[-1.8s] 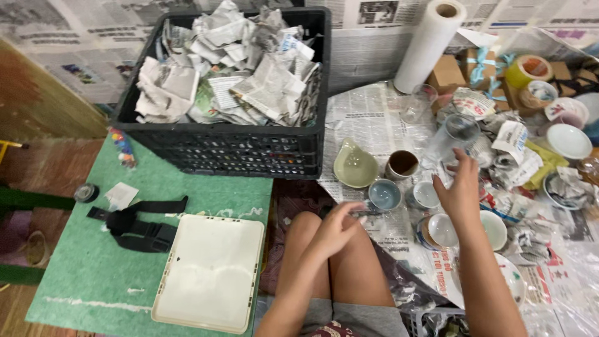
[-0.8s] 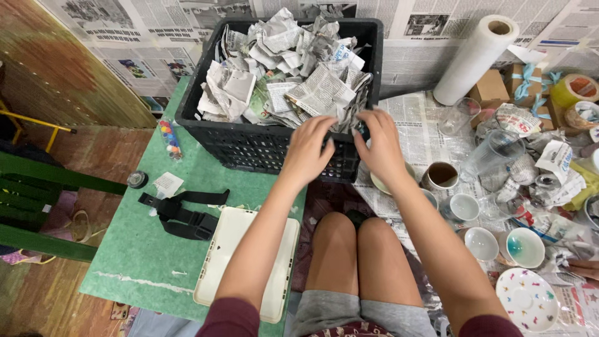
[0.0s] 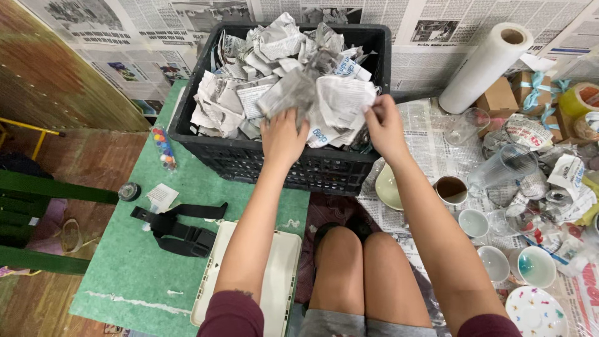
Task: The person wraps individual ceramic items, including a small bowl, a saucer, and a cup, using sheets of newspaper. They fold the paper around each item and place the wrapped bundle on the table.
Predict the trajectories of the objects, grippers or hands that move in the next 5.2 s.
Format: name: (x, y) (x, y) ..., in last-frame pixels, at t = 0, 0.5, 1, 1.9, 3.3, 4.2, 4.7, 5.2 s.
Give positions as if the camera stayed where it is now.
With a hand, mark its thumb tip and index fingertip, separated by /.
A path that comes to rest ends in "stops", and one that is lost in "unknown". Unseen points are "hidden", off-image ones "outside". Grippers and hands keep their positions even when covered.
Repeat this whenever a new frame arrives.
small white ceramic bowl: (493, 264) (493, 264) (493, 264) (493, 264) (492, 279) (375, 269) (369, 273) (369, 267)
newspaper sheet with blue numbers: (341, 108) (367, 154) (391, 247) (381, 279) (386, 281) (366, 300) (367, 295) (365, 292)
newspaper sheet with blue headline: (285, 95) (304, 106) stops
left hand: (306, 123)/(294, 111) (360, 180)/(347, 158) (340, 228)/(340, 221) (342, 298)/(327, 267) (417, 322)/(405, 267) (335, 273)/(315, 254) (335, 263)/(328, 243) (329, 262)/(324, 245)
right hand: (365, 109)/(371, 107) (393, 176)/(405, 175) (447, 246)/(451, 238) (383, 310)/(406, 268) (483, 307)/(485, 300) (390, 303)/(388, 291) (387, 306)/(384, 295) (386, 302)/(384, 290)

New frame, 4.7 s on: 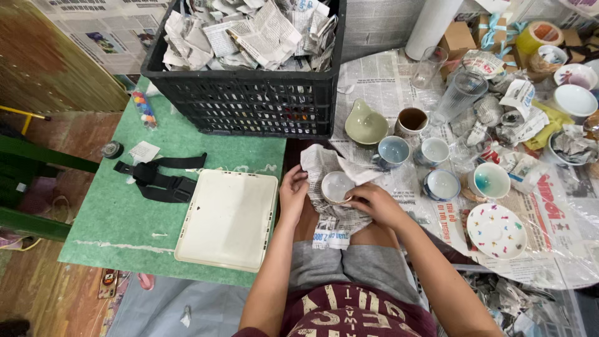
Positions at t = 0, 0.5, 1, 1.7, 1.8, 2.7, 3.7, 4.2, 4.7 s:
left hand: (307, 183)/(300, 167) (301, 182)/(296, 169) (308, 173)/(302, 161) (330, 184)/(322, 161) (330, 183)/(319, 154) (326, 179)/(339, 158) (339, 190)/(345, 182) (338, 185)/(343, 176) (334, 181)/(342, 170)
right hand: (351, 206)/(348, 198) (349, 201)/(347, 192) (349, 201)/(347, 192) (351, 204)/(351, 183) (364, 171)/(373, 155) (345, 195)/(341, 188) (371, 185)/(368, 176) (369, 198)/(355, 184) (362, 202)/(350, 186)

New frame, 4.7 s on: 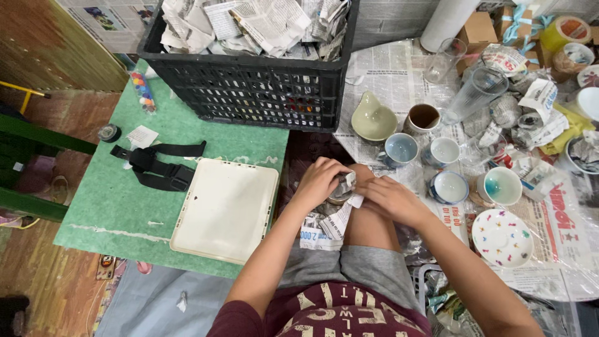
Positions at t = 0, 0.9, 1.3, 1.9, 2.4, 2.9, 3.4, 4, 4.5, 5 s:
newspaper sheet with blue numbers: (334, 210) (324, 206) (335, 197) (341, 203) (338, 194) (339, 192) (339, 189) (343, 192) (339, 187) (336, 186)
left hand: (338, 182)/(347, 171) (306, 200)/(301, 193) (320, 190)/(311, 184) (327, 208)/(323, 170) (326, 208)/(331, 193) (340, 203)/(334, 199) (332, 202)/(330, 191) (333, 187)/(333, 177) (328, 182)/(330, 172) (330, 186)/(333, 178)
right hand: (366, 207)/(355, 189) (350, 193)/(352, 185) (347, 213)/(349, 190) (353, 237)/(355, 196) (352, 211)/(349, 202) (349, 204)/(352, 190) (338, 217)/(340, 198) (341, 216)/(337, 206) (336, 212)/(335, 203) (339, 203)/(336, 194)

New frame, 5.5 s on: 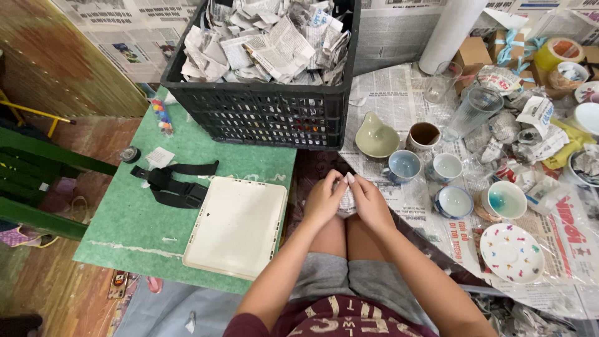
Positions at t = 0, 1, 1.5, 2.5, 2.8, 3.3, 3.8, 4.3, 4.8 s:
newspaper sheet with blue numbers: (346, 197) (350, 216) (366, 212) (395, 208) (398, 201) (393, 191) (384, 188) (402, 179) (406, 151)
left hand: (344, 181)/(339, 181) (336, 197)/(346, 200) (353, 190)/(358, 197) (392, 189)/(395, 191) (394, 182)/(400, 187) (386, 168)/(394, 174) (381, 179)/(377, 180) (376, 158)/(387, 156) (392, 152)/(376, 144)
right hand: (352, 181)/(352, 190) (370, 195)/(351, 197) (386, 195)/(369, 198) (412, 189)/(402, 190) (417, 183)/(402, 185) (409, 167)/(395, 170) (404, 176)/(384, 173) (388, 195)/(412, 166) (395, 173)/(409, 120)

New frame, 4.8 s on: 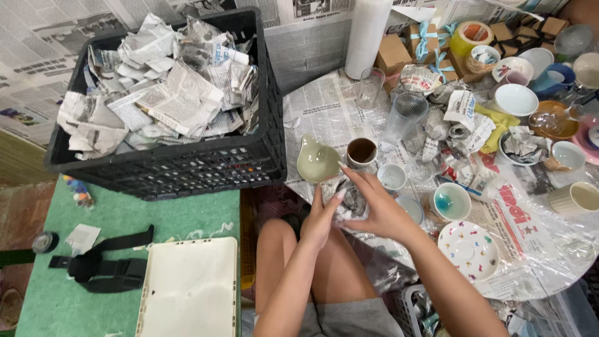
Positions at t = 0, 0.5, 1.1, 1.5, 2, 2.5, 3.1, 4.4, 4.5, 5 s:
newspaper sheet with blue numbers: (348, 200) (359, 101) (359, 123) (361, 124) stops
newspaper sheet with blue headline: (182, 100) (182, 100) (182, 100) (182, 100) (180, 99) (204, 126) (301, 188) (310, 254) (308, 258) (318, 262)
left hand: (339, 191)/(323, 179) (326, 164)/(315, 151) (313, 181)/(313, 170) (207, 138)/(206, 125) (173, 120)/(178, 119) (207, 176)/(204, 170) (262, 223)/(263, 219) (254, 225)/(246, 221) (255, 236)/(238, 230) (318, 265)/(308, 243)
right hand: (343, 226)/(344, 166) (354, 123)/(365, 88) (353, 135)/(366, 104) (291, 84)/(293, 71) (214, 122)/(198, 88) (250, 163)/(244, 135) (340, 201)/(341, 201) (362, 279)/(357, 274) stops

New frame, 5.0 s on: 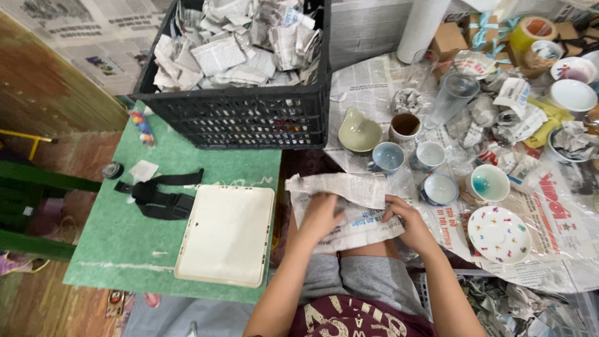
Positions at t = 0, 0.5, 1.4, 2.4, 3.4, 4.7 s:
newspaper sheet with blue headline: (346, 210) (335, 202) (340, 199) (334, 197) (299, 204) (334, 220)
white saucer with colorful pattern: (499, 234) (499, 234) (486, 230) (415, 201) (339, 199) (355, 203)
left hand: (346, 213)/(339, 194) (366, 225)/(357, 183) (373, 227)/(365, 186) (371, 230)/(365, 190) (298, 194)/(278, 178) (331, 219)/(325, 186)
right hand: (383, 228)/(384, 221) (407, 208)/(404, 196) (492, 226)/(526, 229) (444, 192)/(448, 188) (358, 186)/(362, 187) (373, 188)/(375, 188)

